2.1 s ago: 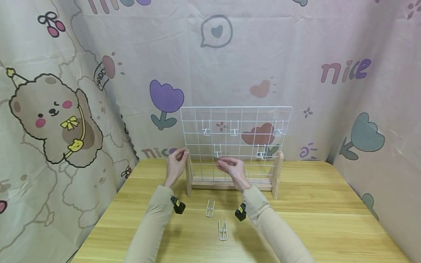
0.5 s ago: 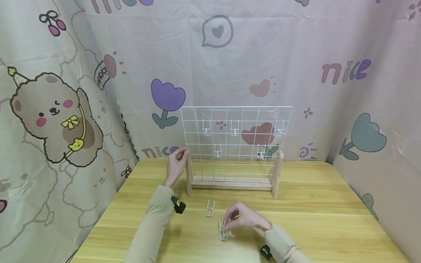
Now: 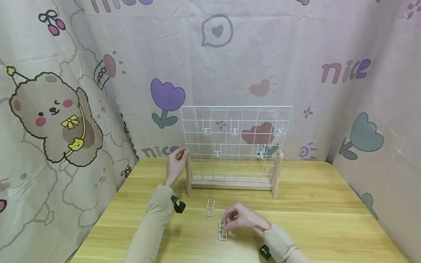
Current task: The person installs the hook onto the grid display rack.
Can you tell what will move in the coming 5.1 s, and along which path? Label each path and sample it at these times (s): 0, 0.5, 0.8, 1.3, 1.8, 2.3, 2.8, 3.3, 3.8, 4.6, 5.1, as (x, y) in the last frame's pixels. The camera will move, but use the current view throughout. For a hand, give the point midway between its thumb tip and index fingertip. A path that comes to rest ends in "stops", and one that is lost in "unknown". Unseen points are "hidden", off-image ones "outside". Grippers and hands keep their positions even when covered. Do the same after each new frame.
white wire hook: (222, 231) (233, 224) (246, 220) (248, 218) (248, 218) (248, 219) (249, 219) (250, 219) (250, 219) (248, 217) (245, 207)
right hand: (220, 232) (231, 222) (245, 219) (249, 218) (248, 220) (249, 221) (250, 222) (250, 222) (250, 223) (249, 220) (245, 212)

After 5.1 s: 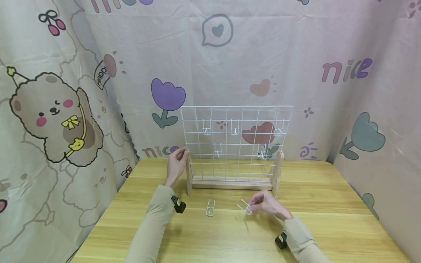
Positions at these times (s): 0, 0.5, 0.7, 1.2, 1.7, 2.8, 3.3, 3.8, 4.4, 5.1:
white wire hook: (245, 207) (245, 199) (244, 196) (245, 190) (247, 183) (247, 173) stops
right hand: (246, 212) (245, 203) (245, 201) (245, 194) (244, 188) (244, 176) stops

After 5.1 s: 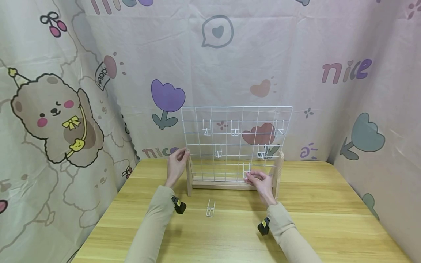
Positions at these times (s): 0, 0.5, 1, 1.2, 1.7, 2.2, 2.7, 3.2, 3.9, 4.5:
white wire hook: (210, 209) (210, 209) (210, 209) (210, 209) (210, 209) (210, 209) (210, 209) (211, 209) (218, 207) (236, 209)
right hand: (244, 175) (244, 176) (245, 177) (246, 177) (247, 179) (236, 188) (215, 198) (207, 202) (215, 202) (234, 202)

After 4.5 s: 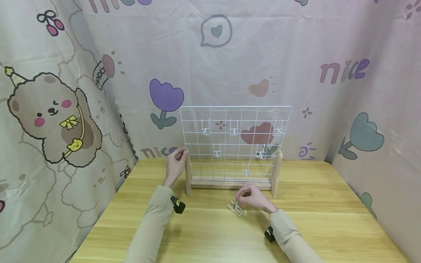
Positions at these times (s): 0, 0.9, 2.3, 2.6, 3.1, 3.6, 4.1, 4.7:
white wire hook: (235, 208) (234, 208) (234, 210) (234, 210) (233, 209) (232, 207) (230, 197) (224, 191)
right hand: (232, 202) (231, 210) (234, 213) (233, 213) (233, 213) (232, 212) (228, 203) (222, 195)

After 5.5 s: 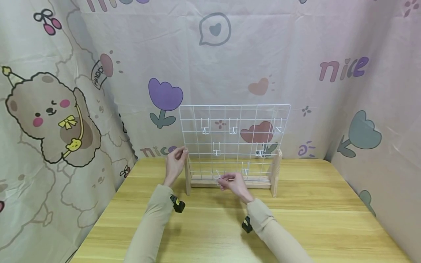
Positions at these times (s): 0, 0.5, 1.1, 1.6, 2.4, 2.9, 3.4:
white wire hook: (217, 178) (212, 170) (207, 165) (206, 165) (206, 169) stops
right hand: (214, 182) (208, 173) (203, 169) (202, 168) (203, 173) (205, 176) (215, 182)

